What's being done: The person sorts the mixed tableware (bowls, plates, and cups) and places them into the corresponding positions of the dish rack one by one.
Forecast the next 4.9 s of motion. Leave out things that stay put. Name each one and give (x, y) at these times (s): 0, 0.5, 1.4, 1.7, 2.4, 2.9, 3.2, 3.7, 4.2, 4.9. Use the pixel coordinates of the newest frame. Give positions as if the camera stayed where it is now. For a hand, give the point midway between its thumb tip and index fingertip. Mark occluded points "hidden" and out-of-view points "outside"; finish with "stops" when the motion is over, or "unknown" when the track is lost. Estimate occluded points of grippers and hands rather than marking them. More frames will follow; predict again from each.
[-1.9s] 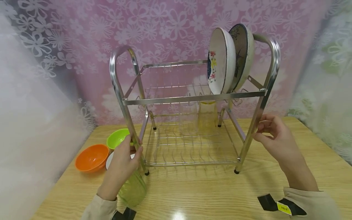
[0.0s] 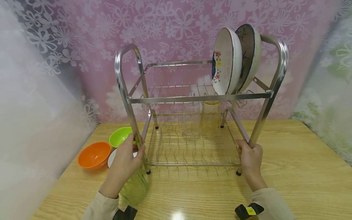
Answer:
green translucent glass: (134, 186) (134, 186) (134, 186) (134, 186) (134, 186) (134, 186) (134, 186) (134, 186) (148, 183) (164, 166)
left hand: (149, 143) (149, 143) (143, 144) (135, 152) (124, 178) (133, 181) (133, 181) (137, 184) (148, 186) (163, 169)

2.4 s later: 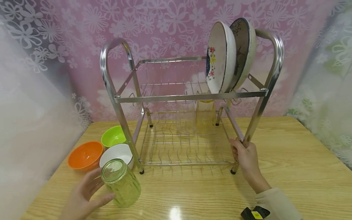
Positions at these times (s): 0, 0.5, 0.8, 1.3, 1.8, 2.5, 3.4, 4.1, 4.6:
green translucent glass: (122, 183) (122, 183) (122, 183) (122, 183) (136, 188) (152, 170) (163, 136) (164, 122) (162, 121)
left hand: (115, 180) (125, 183) (125, 182) (129, 185) (139, 188) (154, 170) (168, 136) (170, 123) (167, 120)

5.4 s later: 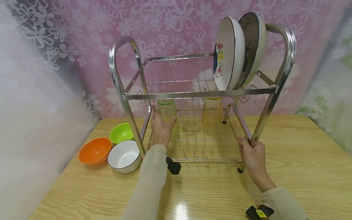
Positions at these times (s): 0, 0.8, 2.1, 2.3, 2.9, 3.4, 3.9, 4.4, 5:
left hand: (171, 113) (168, 111) (169, 112) (171, 116) (177, 130) (176, 147) (134, 161) (123, 163) (116, 163)
right hand: (245, 144) (245, 144) (244, 144) (245, 144) (244, 144) (244, 143) (246, 138) (245, 134) (249, 137)

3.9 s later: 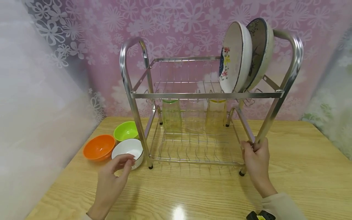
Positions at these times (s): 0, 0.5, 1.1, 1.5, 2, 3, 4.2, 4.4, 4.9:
white ribbed bowl with dark rim: (128, 153) (128, 153) (128, 153) (128, 153) (128, 153) (127, 155) (134, 173) (142, 174) (161, 158)
left hand: (138, 158) (127, 160) (120, 160) (119, 159) (127, 157) (130, 154) (140, 176) (149, 176) (167, 163)

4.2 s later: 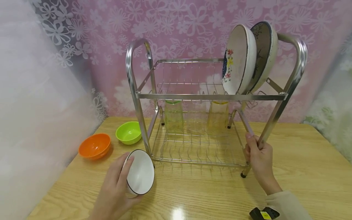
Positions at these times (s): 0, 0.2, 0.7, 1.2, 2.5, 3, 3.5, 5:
white ribbed bowl with dark rim: (137, 173) (145, 173) (164, 158) (168, 144) (168, 143) stops
left hand: (143, 176) (152, 176) (170, 163) (174, 147) (174, 146) (181, 148) (181, 147) (89, 138)

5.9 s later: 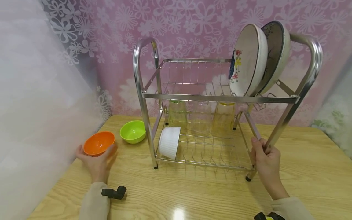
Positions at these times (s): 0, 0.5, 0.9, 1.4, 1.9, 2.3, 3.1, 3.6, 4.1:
orange plastic bowl: (99, 144) (100, 144) (98, 145) (103, 148) (124, 155) (154, 161) (204, 147) (196, 145) (188, 144)
left hand: (102, 144) (104, 142) (102, 143) (108, 146) (131, 158) (168, 169) (210, 156) (204, 148) (199, 147)

